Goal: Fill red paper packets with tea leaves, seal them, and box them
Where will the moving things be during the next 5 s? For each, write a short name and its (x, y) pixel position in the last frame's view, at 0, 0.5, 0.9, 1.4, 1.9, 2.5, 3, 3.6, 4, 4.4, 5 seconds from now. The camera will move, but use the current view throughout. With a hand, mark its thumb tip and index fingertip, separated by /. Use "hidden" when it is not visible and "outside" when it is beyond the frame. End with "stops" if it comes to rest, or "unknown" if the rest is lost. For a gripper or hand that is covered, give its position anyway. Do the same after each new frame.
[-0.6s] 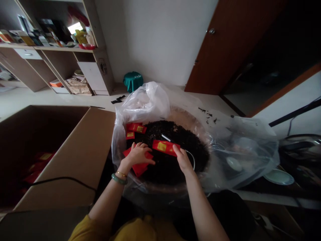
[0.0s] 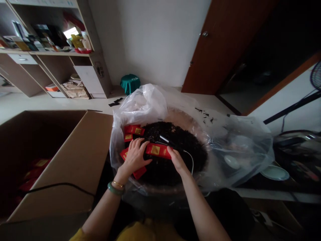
red paper packet with gold label: (159, 151) (160, 153) (159, 153) (150, 148) (146, 146) (147, 145) (148, 143) (153, 145) stops
left hand: (150, 159)/(150, 142) (159, 159)/(163, 146) (154, 158)/(159, 145) (149, 152)/(152, 141) (146, 150)/(147, 139) (146, 150)/(148, 139) (148, 148)/(148, 137) (154, 148)/(154, 137) (155, 150)/(155, 140) (155, 149)/(153, 138) (157, 150)/(154, 144)

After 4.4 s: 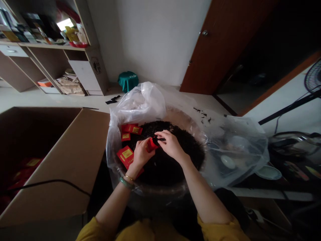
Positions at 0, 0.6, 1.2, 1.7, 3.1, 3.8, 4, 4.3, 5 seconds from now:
red paper packet with gold label: (150, 145) (150, 147) (153, 147) (155, 148) (154, 156) (152, 152) (152, 152) (148, 151) (151, 154)
black handheld heat sealer with white cord: (171, 142) (171, 142) (171, 142) (171, 142) (171, 142) (166, 137) (166, 136) (168, 135) (157, 144)
left hand: (152, 149)/(151, 138) (154, 150)/(152, 144) (155, 152)/(153, 148) (156, 160)/(154, 152) (155, 146)/(156, 147) (160, 152)/(157, 150) (159, 152)/(156, 151) (156, 151)/(152, 150) (158, 154)/(156, 152)
right hand: (159, 141)/(152, 134) (157, 145)/(154, 147) (158, 141)/(160, 145) (159, 138)/(161, 145) (157, 149)/(156, 145) (165, 141)/(168, 134) (164, 141)/(167, 136) (166, 141)/(165, 134) (158, 148)/(155, 142)

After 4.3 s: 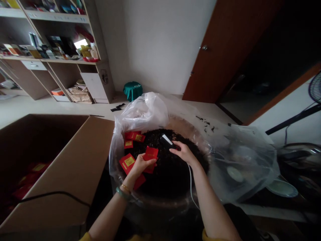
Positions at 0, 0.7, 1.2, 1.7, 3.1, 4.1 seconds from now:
red paper packet with gold label: (150, 159) (153, 163) (152, 162) (154, 163) (148, 165) (142, 137)
black handheld heat sealer with white cord: (171, 143) (159, 152) (161, 152) (162, 151) (166, 146) (169, 152)
left hand: (158, 159)/(155, 158) (161, 162)/(158, 160) (159, 160)/(157, 159) (159, 159)/(158, 156) (153, 152)/(153, 152) (128, 140)/(125, 137)
right hand: (169, 149)/(168, 142) (160, 157)/(158, 150) (162, 156)/(159, 151) (162, 155)/(160, 149) (164, 151)/(165, 142) (149, 158)/(147, 156)

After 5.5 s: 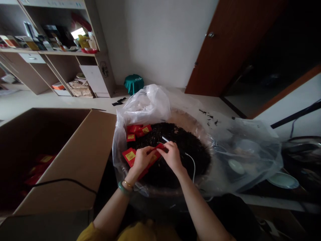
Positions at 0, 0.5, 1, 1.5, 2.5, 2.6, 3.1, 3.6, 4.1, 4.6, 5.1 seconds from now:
red paper packet with gold label: (155, 155) (157, 151) (157, 154) (160, 152) (153, 150) (153, 149) (151, 148) (152, 146) stops
left hand: (155, 150)/(157, 150) (153, 149)/(154, 149) (149, 145)/(151, 142) (157, 154)/(155, 141) (153, 153)/(153, 146) (154, 153)/(153, 145) (152, 152)/(152, 144) (155, 150)/(153, 141) stops
right hand: (158, 147)/(161, 149) (159, 153)/(159, 153) (160, 152)/(155, 153) (165, 146)/(155, 151) (163, 170)/(163, 152) (165, 173)/(161, 152) (164, 158)/(161, 151) (160, 140)/(159, 135) (161, 145)/(155, 138) (161, 144)/(155, 142) (158, 141)/(152, 140)

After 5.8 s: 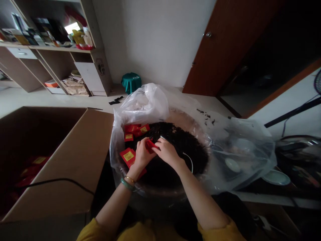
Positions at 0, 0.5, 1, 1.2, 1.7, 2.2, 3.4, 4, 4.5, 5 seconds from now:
red paper packet with gold label: (150, 146) (159, 149) (157, 149) (156, 152) (157, 152) (158, 159) (152, 153) (155, 157) stops
black handheld heat sealer with white cord: (169, 142) (169, 142) (169, 142) (169, 142) (169, 142) (169, 142) (167, 140) (160, 145) stops
left hand: (154, 150)/(149, 139) (158, 157)/(156, 148) (162, 159)/(159, 148) (162, 158)/(160, 151) (160, 154)/(158, 149) (164, 156)/(163, 151) (161, 152)/(158, 149) (164, 154)/(162, 151) stops
right hand: (153, 148)/(154, 149) (162, 140)/(167, 147) (158, 145)/(159, 146) (160, 148)/(159, 144) (162, 146)/(162, 149) (158, 147)/(158, 148) (167, 144)/(165, 134) (161, 149)/(156, 143) stops

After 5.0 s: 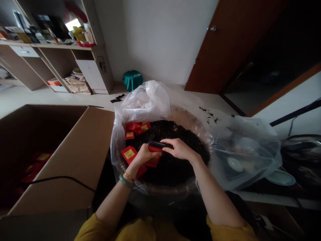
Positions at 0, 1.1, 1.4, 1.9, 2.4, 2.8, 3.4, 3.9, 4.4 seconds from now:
red paper packet with gold label: (154, 156) (153, 153) (153, 155) (157, 157) (142, 129) stops
red paper packet with gold label: (129, 155) (129, 155) (129, 155) (129, 155) (129, 155) (129, 155) (131, 162) (147, 146) (157, 150)
black handheld heat sealer with white cord: (161, 145) (165, 139) (170, 142) (168, 145) stops
left hand: (162, 154)/(161, 151) (158, 144)/(158, 145) (155, 142)/(154, 147) (155, 141)/(154, 150) (130, 132)/(124, 129) (133, 137)/(130, 130) (135, 138)/(136, 134) (150, 149)/(150, 144) (157, 147)/(159, 145)
right hand: (163, 149)/(158, 142) (166, 143)/(163, 135) (172, 146)/(171, 139) (158, 141)/(158, 145) (158, 142)/(156, 141) (137, 169)/(135, 162) (134, 165)/(135, 166) (157, 141)/(154, 141) (164, 144)/(164, 134)

